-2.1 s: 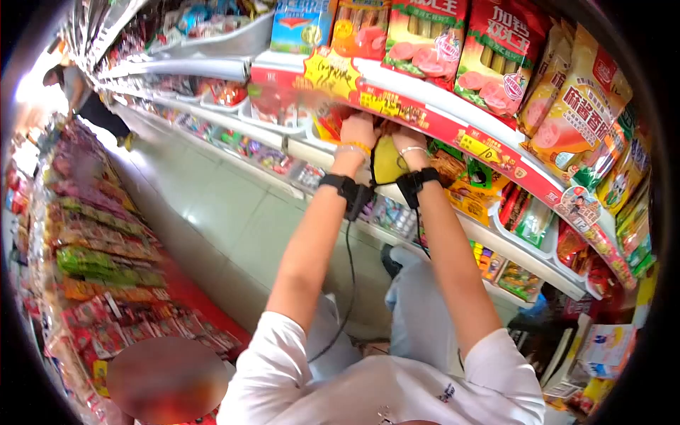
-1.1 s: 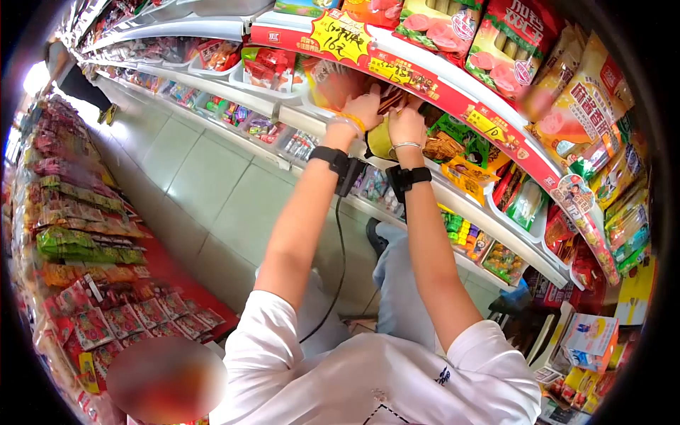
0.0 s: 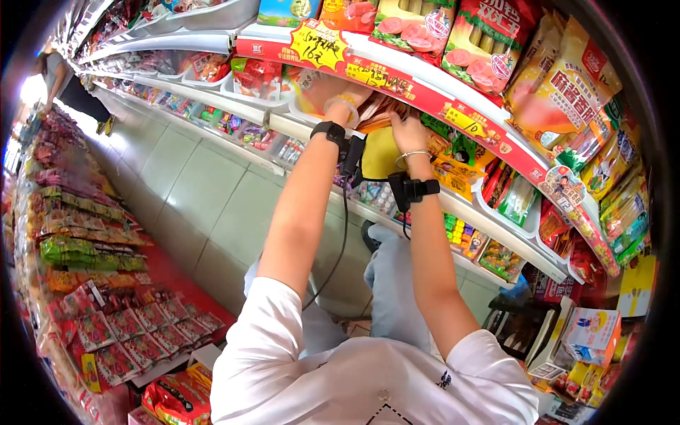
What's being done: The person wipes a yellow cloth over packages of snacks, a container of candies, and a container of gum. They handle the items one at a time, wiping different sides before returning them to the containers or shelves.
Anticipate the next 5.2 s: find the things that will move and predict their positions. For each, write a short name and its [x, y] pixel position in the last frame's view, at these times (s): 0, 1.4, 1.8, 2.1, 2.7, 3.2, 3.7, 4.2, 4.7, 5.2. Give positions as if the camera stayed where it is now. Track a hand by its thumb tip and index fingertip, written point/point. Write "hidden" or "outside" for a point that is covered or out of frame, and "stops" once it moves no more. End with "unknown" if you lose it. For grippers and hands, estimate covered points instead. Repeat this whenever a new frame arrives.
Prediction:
yellow and black cloth: [380, 153] [349, 207] [360, 217] [359, 219] [361, 221] [363, 219] [359, 215] [344, 200] [311, 201] [320, 208]
stack of orange snack packets: [380, 110] [366, 117] [373, 113] stops
left hand: [381, 107]/[377, 91] [341, 220]/[345, 198] [349, 230]/[355, 210] [348, 232]/[355, 213] [350, 235]/[357, 214] [355, 234]/[357, 215] [351, 232]/[354, 207] [352, 218]/[336, 181] [315, 228]/[301, 197] [321, 188]/[327, 188]
right hand: [387, 111]/[400, 129] [381, 111]/[381, 94] [400, 68]/[403, 50] [396, 66]/[402, 49] [401, 71]/[411, 55] [400, 76]/[411, 60] [401, 74]/[414, 60] [380, 103]/[395, 86] [305, 201]/[303, 193] [318, 201]/[322, 185]

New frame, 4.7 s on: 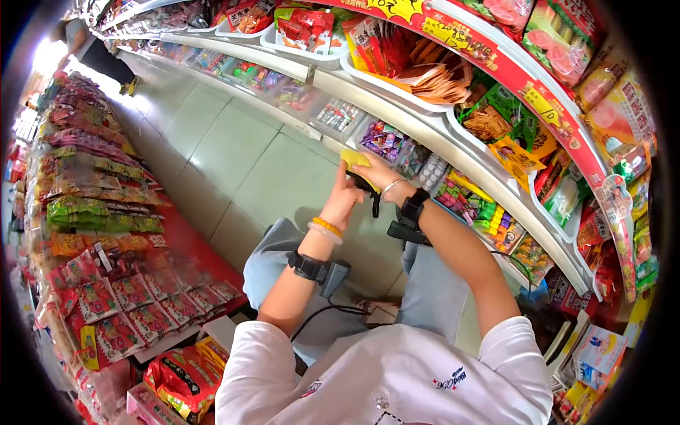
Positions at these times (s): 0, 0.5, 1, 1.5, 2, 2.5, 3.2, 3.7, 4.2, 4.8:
yellow and black cloth: [357, 168] [370, 176] [430, 156] [419, 154] [452, 172] [458, 280] [486, 265] [471, 266] [447, 267] [468, 291]
clear tub of purple candies: [381, 139] [381, 139] [378, 142] [372, 148] [340, 211] [383, 283] [394, 282] [394, 282] [396, 286] [410, 304]
left hand: [359, 198]/[345, 163] [365, 156]/[370, 157] [380, 152]/[374, 148] [364, 161]/[362, 158] [313, 234]/[311, 227] [344, 309]/[339, 287] outside outside [345, 279]/[330, 262] [355, 310]/[344, 292]
right hand: [351, 168]/[348, 159] [369, 168]/[373, 152] [434, 147]/[426, 138] [423, 144]/[415, 139] [457, 167]/[445, 149] [462, 286]/[463, 260] [493, 272]/[494, 245] [473, 273]/[478, 246] [441, 280]/[458, 249] [455, 300]/[481, 270]

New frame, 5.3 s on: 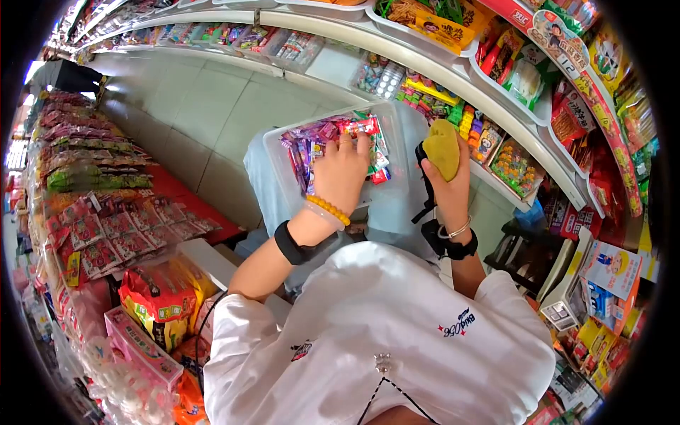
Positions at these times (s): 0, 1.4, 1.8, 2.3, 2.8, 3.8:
yellow and black cloth: [440, 151] [269, 194] [264, 193] [264, 193] [241, 193] [240, 191]
left hand: [352, 156]/[356, 137] [278, 194]/[277, 176] [273, 191]/[276, 173] [273, 190]/[275, 171] [245, 189]/[253, 166] [247, 190]/[251, 168]
right hand: [424, 161]/[449, 130] [343, 147]/[320, 134] [393, 175]/[378, 165] [336, 168]/[311, 162] [340, 168]/[319, 161] [372, 193]/[362, 186]

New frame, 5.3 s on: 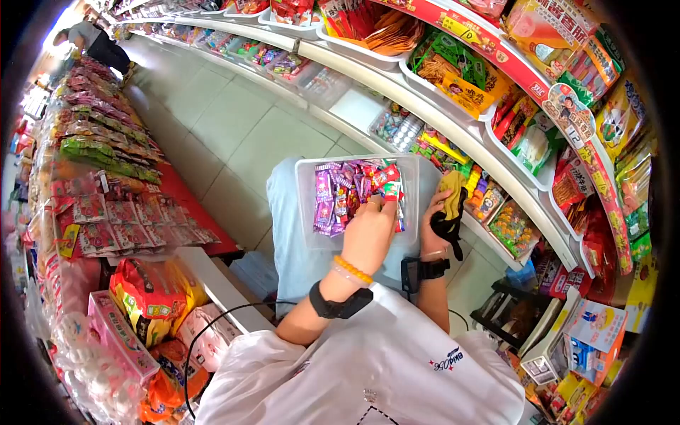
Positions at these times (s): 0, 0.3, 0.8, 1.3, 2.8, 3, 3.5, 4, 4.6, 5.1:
left hand: [393, 221]/[393, 204] [395, 223]/[397, 198] [346, 197]/[335, 172] [374, 199]/[374, 187] [374, 216]/[385, 184] [338, 229]/[340, 206] [351, 224]/[347, 215] [344, 216]/[345, 211] [356, 201]/[353, 187] [335, 194]/[326, 183]
right hand: [461, 207]/[456, 188] [462, 211]/[453, 185] [462, 206]/[456, 187] [461, 204]/[454, 185] [462, 204]/[454, 187] [462, 205]/[453, 188] [460, 208]/[453, 188] [463, 205]/[453, 186] [461, 208]/[451, 186] [477, 209]/[467, 188]

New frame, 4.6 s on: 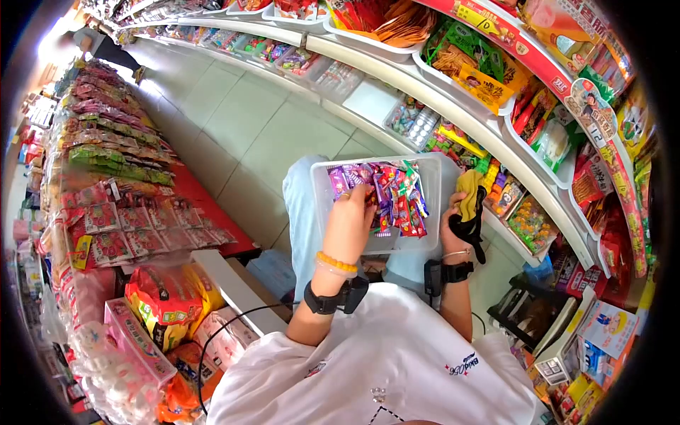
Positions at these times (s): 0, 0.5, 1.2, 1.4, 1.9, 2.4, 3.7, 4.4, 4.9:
yellow and black cloth: [469, 204] [480, 209] [432, 229] [470, 211] [484, 210] [477, 215] [520, 232] [502, 216] [513, 185]
clear tub of purple candies: [376, 203] [376, 203] [376, 203] [376, 203] [376, 203] [376, 203] [376, 203] [376, 202] [333, 135]
handful of wrapped candies: hidden [357, 203] [401, 265] [416, 244] [452, 224] [439, 233] hidden hidden hidden
left hand: [372, 204]/[368, 190] [349, 201]/[340, 189] [403, 263]/[404, 253] [388, 252]/[384, 238] [428, 271]/[457, 240] [428, 255]/[423, 255] [396, 221]/[382, 225] [322, 203]/[317, 188] [301, 159]/[295, 152]
right hand: [480, 208]/[471, 185] [497, 210]/[487, 188] [410, 239]/[434, 214] [481, 222]/[481, 187] [478, 237]/[466, 189] [468, 246]/[454, 192] [527, 234]/[515, 216] [498, 224]/[495, 204] [518, 187]/[506, 172]

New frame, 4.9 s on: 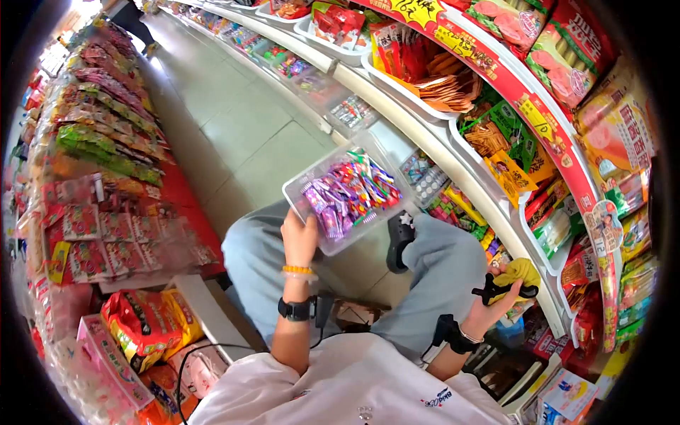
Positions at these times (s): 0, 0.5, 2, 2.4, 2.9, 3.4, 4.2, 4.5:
yellow and black cloth: [513, 280] [510, 267] [508, 263] [499, 254] [486, 264] [453, 250] [450, 264] [446, 265]
clear tub of purple candies: [348, 192] [371, 149] [388, 145] stops
clear tub of silver gum rolls: [352, 112] [352, 112] [346, 112] [322, 127] [352, 244] [380, 275] stops
left hand: [310, 213]/[304, 201] [348, 164]/[340, 161] [342, 121]/[340, 122] [307, 142]/[307, 139] [292, 264]/[295, 234] [328, 287]/[334, 254] outside outside
right hand: [518, 284]/[510, 266] [513, 265]/[509, 255] [494, 265]/[512, 256] [501, 256]/[491, 244] [484, 268]/[487, 237] [436, 268]/[455, 238] [442, 273]/[459, 255] [435, 279]/[451, 258]

